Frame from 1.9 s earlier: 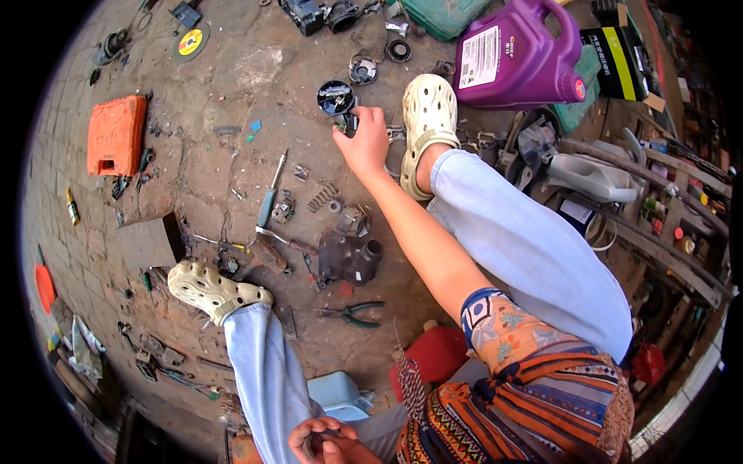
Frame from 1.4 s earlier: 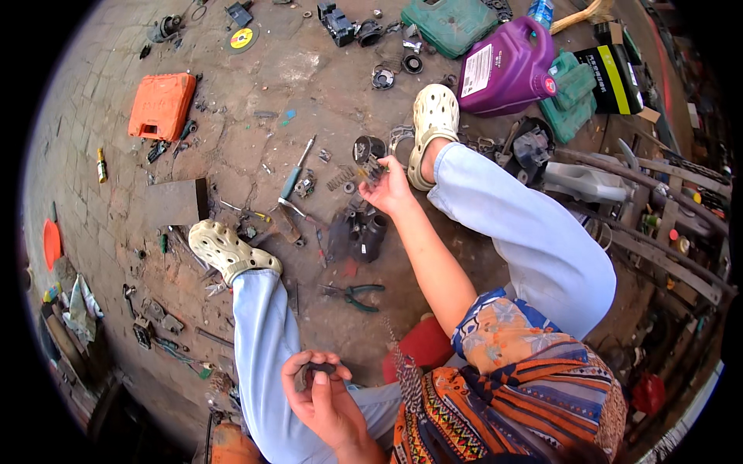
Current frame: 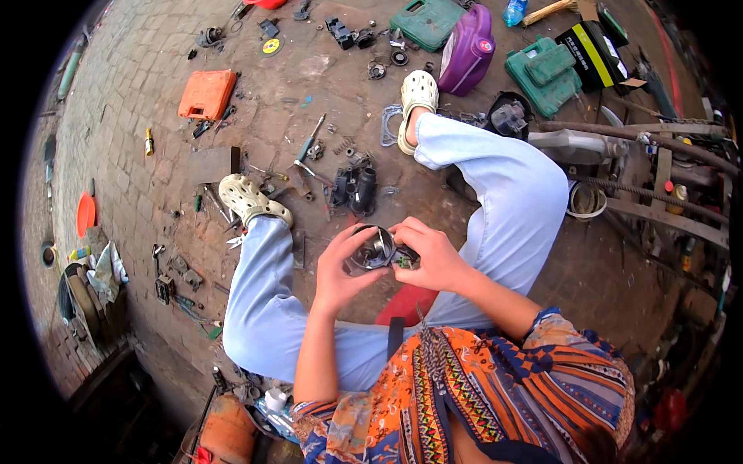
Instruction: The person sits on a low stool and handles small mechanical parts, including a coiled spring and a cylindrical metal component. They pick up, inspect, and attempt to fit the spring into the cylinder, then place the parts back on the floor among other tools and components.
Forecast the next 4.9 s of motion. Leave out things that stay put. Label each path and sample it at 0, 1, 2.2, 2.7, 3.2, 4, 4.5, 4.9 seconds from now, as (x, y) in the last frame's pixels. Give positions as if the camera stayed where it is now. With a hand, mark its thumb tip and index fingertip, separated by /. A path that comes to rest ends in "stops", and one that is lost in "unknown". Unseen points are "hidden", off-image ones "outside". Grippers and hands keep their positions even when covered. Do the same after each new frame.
black cylindrical metal housing: (373, 248) (329, 144) (337, 91) stops
small green and brass valve part: (405, 260) (523, 114) (530, 125) (537, 126) stops
brass-coloured metal shaft: hidden (498, 111) (511, 122) (519, 123) (523, 120) stops
silver perforated disc: hidden (393, 181) (393, 181) (393, 181) (405, 190) (312, 164) stops
left hand: (382, 273)/(372, 230) (335, 146)/(323, 142) (339, 120)/(334, 117) (395, 198)/(387, 190) (409, 198)/(403, 197) (319, 163)/(318, 170) (316, 168)/(301, 174) (314, 164)/(302, 167)
right hand: (402, 267)/(401, 246) (545, 90)/(520, 95) (555, 101)/(527, 104) (554, 99)/(534, 105) (556, 100)/(537, 104) stops

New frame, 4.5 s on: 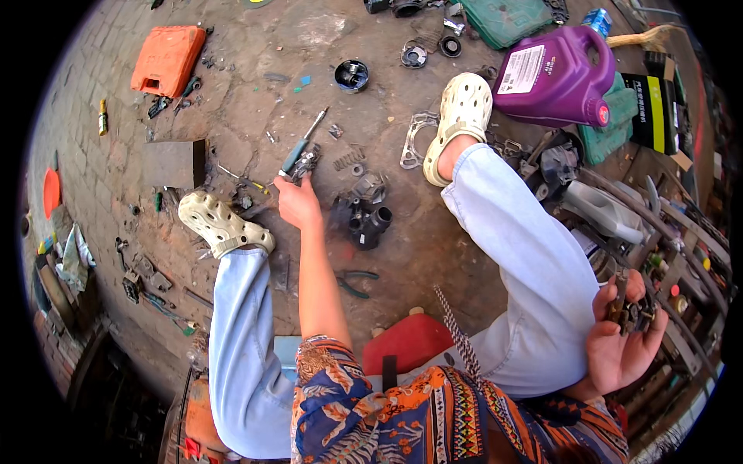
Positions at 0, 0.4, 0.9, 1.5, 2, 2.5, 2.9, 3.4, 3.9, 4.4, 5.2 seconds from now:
black cylindrical metal housing: (351, 75) (351, 75) (351, 75) (351, 75) (351, 75) (353, 76) (362, 72) (389, 76) stops
dark grey metal rotor block: (637, 316) (638, 314) (640, 312) (637, 308) (632, 310) (629, 313) (629, 309) (618, 309) (556, 362) (412, 453) (516, 416)
small green and brass valve part: (628, 318) (629, 316) (631, 316) (626, 313) (622, 313) (619, 315) (620, 312) (606, 313) (534, 368) (399, 454) (526, 413)
brass-coloured metal shaft: (620, 297) (621, 298) (622, 298) (610, 294) (605, 295) (603, 297) (601, 299) (585, 291) (515, 355) (377, 452) (323, 385)
silver perforated disc: (297, 173) (296, 173) (295, 166) (295, 166) (365, 97) (391, 57) stops
small round metal end plate: (308, 161) (307, 161) (307, 158) (307, 156) (377, 94) (413, 54) (410, 54) (410, 54) hidden hidden hidden
left hand: (307, 175)/(286, 183) (304, 170)/(288, 171) (312, 169)/(295, 175) (309, 167)/(295, 170) (375, 108)/(372, 112) (370, 87)/(337, 68) (371, 89)/(348, 59) (401, 87)/(385, 69) (412, 366)/(419, 345) (385, 458)/(344, 454) (286, 373)/(299, 368)
right hand: (656, 308)/(641, 283) (657, 307)/(643, 289) (658, 307)/(642, 284) (656, 304)/(639, 292) (656, 304)/(638, 291) (653, 306)/(635, 293) (651, 303)/(634, 291) (638, 302)/(622, 290) (577, 346)/(563, 356) (430, 445)/(402, 458) (552, 397)/(526, 421)

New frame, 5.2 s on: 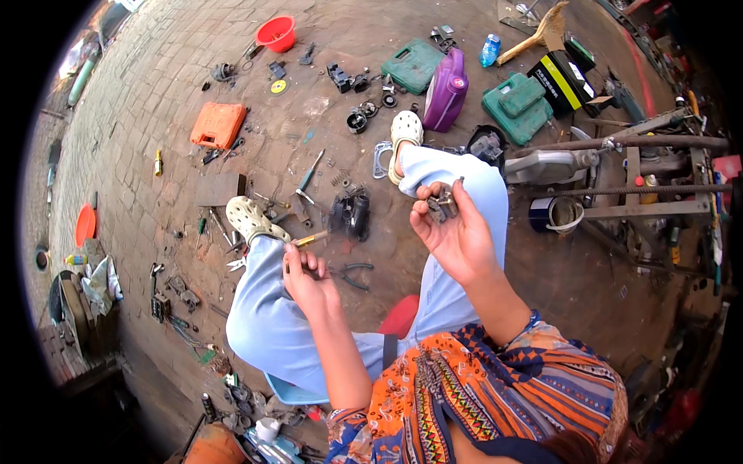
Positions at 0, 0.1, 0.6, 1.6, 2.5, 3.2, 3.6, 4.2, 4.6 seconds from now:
dark grey metal rotor block: (441, 205) (459, 176) (476, 143) (413, 179) (352, 314) (363, 325) (396, 328) (375, 333) (368, 337)
small green and brass valve part: (445, 196) (461, 168) (478, 146) (427, 167) (360, 284) (377, 307) (385, 309) (395, 312) (396, 316)
brass-coloured metal shaft: (310, 239) (316, 216) (347, 139) (363, 139) stops
left hand: (287, 245)/(297, 247) (296, 221)/(304, 224) (344, 148)/(344, 151) (367, 216)/(365, 210) (371, 322)/(346, 307) (379, 325)/(367, 315) (406, 330)/(388, 318) (391, 333)/(381, 324) (387, 338)/(378, 323)
right hand: (460, 181)/(440, 191) (478, 156)/(455, 162) (491, 127)/(473, 133) (433, 155)/(400, 157) (360, 287)/(339, 289) (363, 315)/(363, 310) (396, 306)/(392, 314) (379, 320)/(388, 317) (375, 319)/(382, 317)

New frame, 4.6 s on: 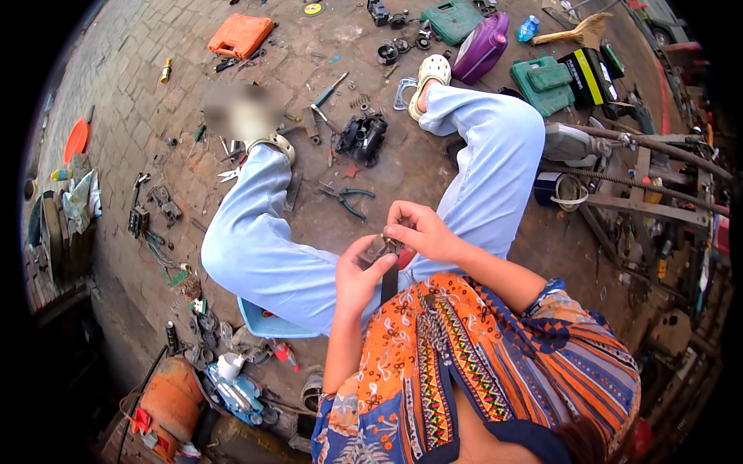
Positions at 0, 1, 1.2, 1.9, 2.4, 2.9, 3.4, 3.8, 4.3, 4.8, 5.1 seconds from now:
dark grey metal rotor block: (374, 252) (360, 254) (363, 250) (362, 247) (363, 242) (349, 235) (222, 146) (213, 131) (221, 135) (256, 115) (267, 111)
small green and brass valve part: (408, 233) (415, 239) (417, 241) (399, 236) (393, 233) hidden hidden hidden hidden hidden hidden
left hand: (395, 256)/(386, 240) (380, 257)/(365, 233) (379, 256)/(365, 232) (379, 251)/(367, 229) (381, 247)/(365, 229) (364, 240)/(350, 224) (204, 154)/(236, 138) (192, 130)/(220, 122) (201, 138)/(228, 127) (235, 116)/(269, 110) (249, 105)/(289, 104)
right hand: (387, 230)/(393, 231) (386, 253)/(387, 244) (391, 256)/(392, 252) (376, 251)/(381, 229) (378, 241)/(383, 229) (393, 207)/(392, 212) (380, 74)/(385, 86) (342, 79)/(344, 86) (347, 67)/(344, 76) (271, 298)/(252, 265) (301, 302)/(292, 269)

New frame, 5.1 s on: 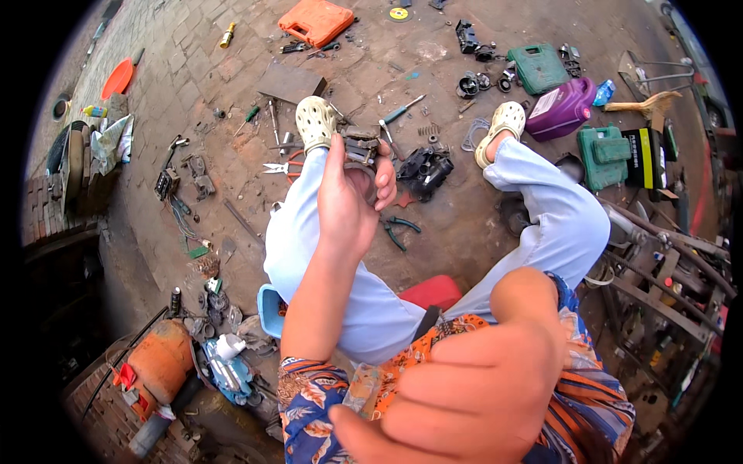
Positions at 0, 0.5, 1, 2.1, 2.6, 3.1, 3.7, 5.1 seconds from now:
dark grey metal rotor block: (360, 150) (377, 145) (386, 154) (287, 175) (315, 160) (338, 153) (302, 158) (277, 177)
small green and brass valve part: hidden hidden hidden hidden hidden (383, 126) (418, 105) hidden
left hand: (339, 136)/(386, 150) (352, 136)/(390, 143) (379, 139)/(398, 152) (257, 173)/(309, 158) (292, 157)/(334, 147) (330, 148)/(348, 142) (282, 155)/(314, 141) (266, 170)/(278, 164)
right hand: (394, 403)/(401, 387) (380, 168)/(390, 163) (400, 160)/(404, 167) (409, 100)/(413, 105) (391, 110)/(390, 109) (354, 156)/(357, 155) (417, 91)/(416, 95) (392, 203)/(393, 207)

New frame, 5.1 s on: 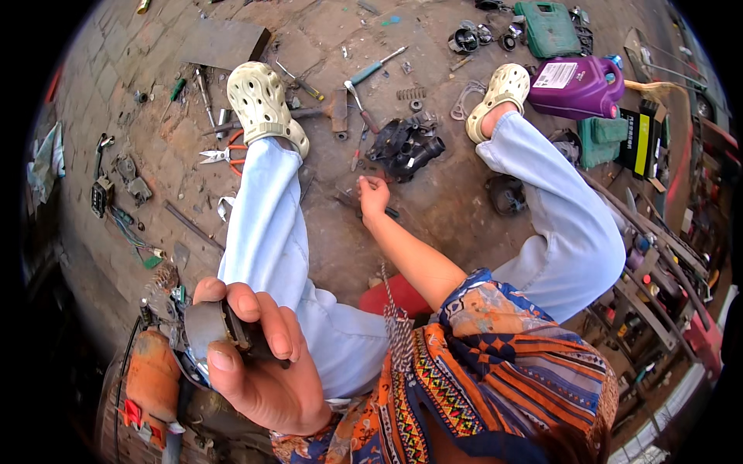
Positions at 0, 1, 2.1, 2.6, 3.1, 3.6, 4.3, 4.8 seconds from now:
dark grey metal rotor block: (224, 331) (232, 314) hidden hidden (360, 221) (459, 235) (430, 278) (450, 295)
small green and brass valve part: hidden hidden (482, 29) (482, 29) (533, 24) hidden hidden hidden
thin dark metal vane: hidden hidden hidden hidden hidden hidden (403, 266) (413, 285)
left hand: (209, 353)/(211, 276) (227, 318)/(230, 260) (287, 256)/(258, 197) (305, 261)/(258, 188) (389, 251)/(347, 192) (453, 251)/(441, 179) (408, 271)/(409, 263) (433, 305)/(425, 265)
right hand: (360, 176)/(361, 179) (416, 102)/(415, 97) (476, 36)/(485, 26) (483, 35)/(479, 24) (453, 110)/(437, 62) (480, 277)/(494, 212) (439, 288)/(427, 265) (444, 309)/(455, 276)

